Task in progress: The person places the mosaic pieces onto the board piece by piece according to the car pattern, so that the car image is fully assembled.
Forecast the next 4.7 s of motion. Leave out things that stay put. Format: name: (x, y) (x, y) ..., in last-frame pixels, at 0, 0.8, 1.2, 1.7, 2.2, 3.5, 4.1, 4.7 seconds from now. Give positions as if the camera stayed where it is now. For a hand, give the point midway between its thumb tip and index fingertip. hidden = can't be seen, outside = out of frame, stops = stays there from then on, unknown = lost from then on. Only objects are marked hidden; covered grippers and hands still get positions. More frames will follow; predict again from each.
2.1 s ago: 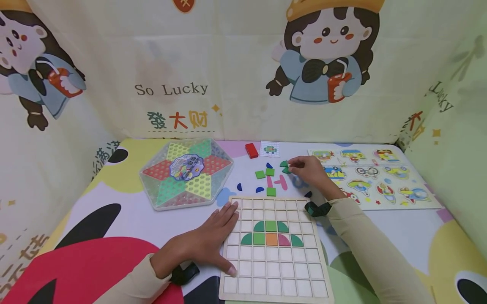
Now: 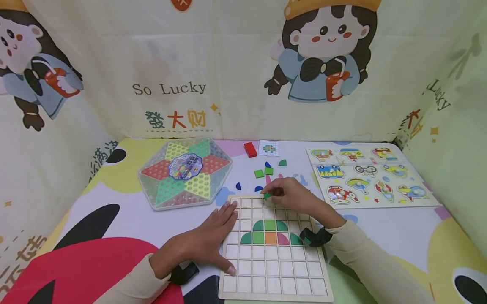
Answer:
dark green quarter-circle tile: (267, 196) (256, 215) (250, 232) (245, 246) (246, 250) stops
right hand: (265, 199) (253, 218) (247, 234) (241, 250) (244, 251) (269, 203) (272, 189) (267, 190)

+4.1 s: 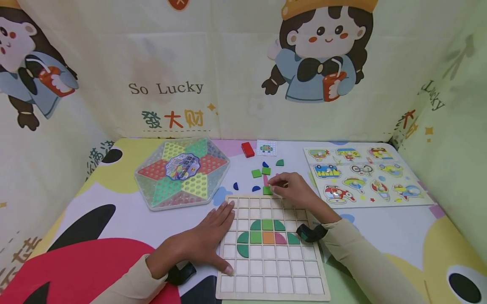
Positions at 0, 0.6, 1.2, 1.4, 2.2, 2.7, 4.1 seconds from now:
light green square tile: (267, 191) (267, 191) (269, 190) (270, 190) (261, 215) (257, 229) (255, 251)
right hand: (270, 188) (265, 190) (268, 190) (269, 189) (259, 213) (254, 229) (251, 253)

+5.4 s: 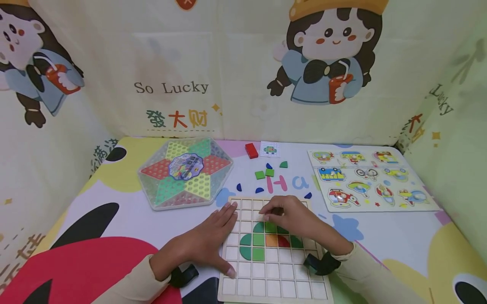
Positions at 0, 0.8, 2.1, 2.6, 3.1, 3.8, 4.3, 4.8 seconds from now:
light green square tile: (269, 172) (269, 172) (269, 173) (268, 176) (266, 178) (265, 191) (268, 199) (271, 216)
right hand: (261, 219) (273, 182) (268, 171) (265, 175) (266, 176) (265, 190) (268, 198) (269, 214)

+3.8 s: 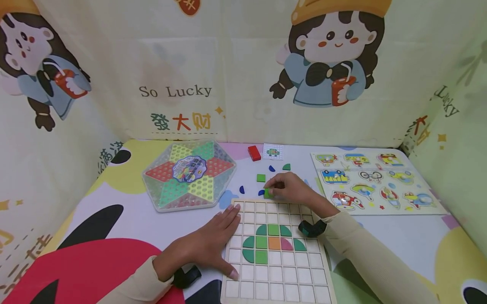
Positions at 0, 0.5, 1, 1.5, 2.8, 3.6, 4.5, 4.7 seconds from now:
light green square tile: (268, 193) (271, 201) (274, 218) (275, 233) (274, 257) stops
right hand: (268, 192) (270, 200) (272, 216) (275, 233) (271, 259) (270, 255) (269, 229) (268, 213)

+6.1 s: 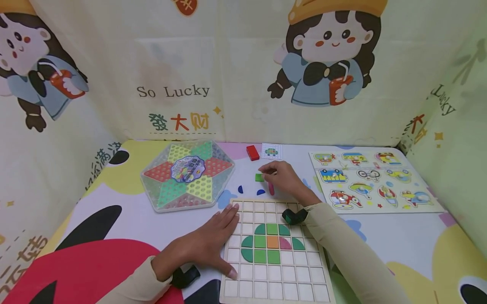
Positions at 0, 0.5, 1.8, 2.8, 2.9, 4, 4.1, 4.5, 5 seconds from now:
light green square tile: (259, 177) (259, 177) (271, 179) (283, 208) (284, 211) (286, 253) (286, 254) stops
right hand: (261, 175) (258, 176) (271, 178) (283, 207) (283, 210) (284, 254) (285, 255) (284, 258) (282, 259)

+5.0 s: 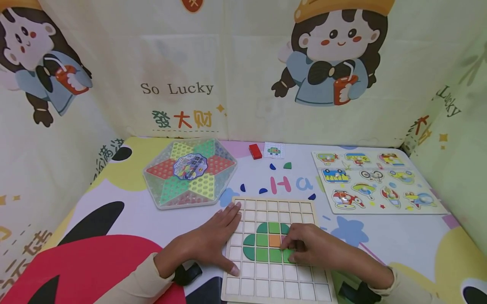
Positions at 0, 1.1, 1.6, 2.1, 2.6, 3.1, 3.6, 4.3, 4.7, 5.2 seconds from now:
dark green quarter-circle tile: (288, 165) (288, 165) (288, 165) (288, 165) (287, 165) (287, 170) (290, 168) (294, 172) (295, 180) (296, 192)
right hand: (285, 258) (284, 198) (289, 171) (290, 164) (288, 166) (286, 171) (289, 170) (293, 172) (295, 180) (296, 192)

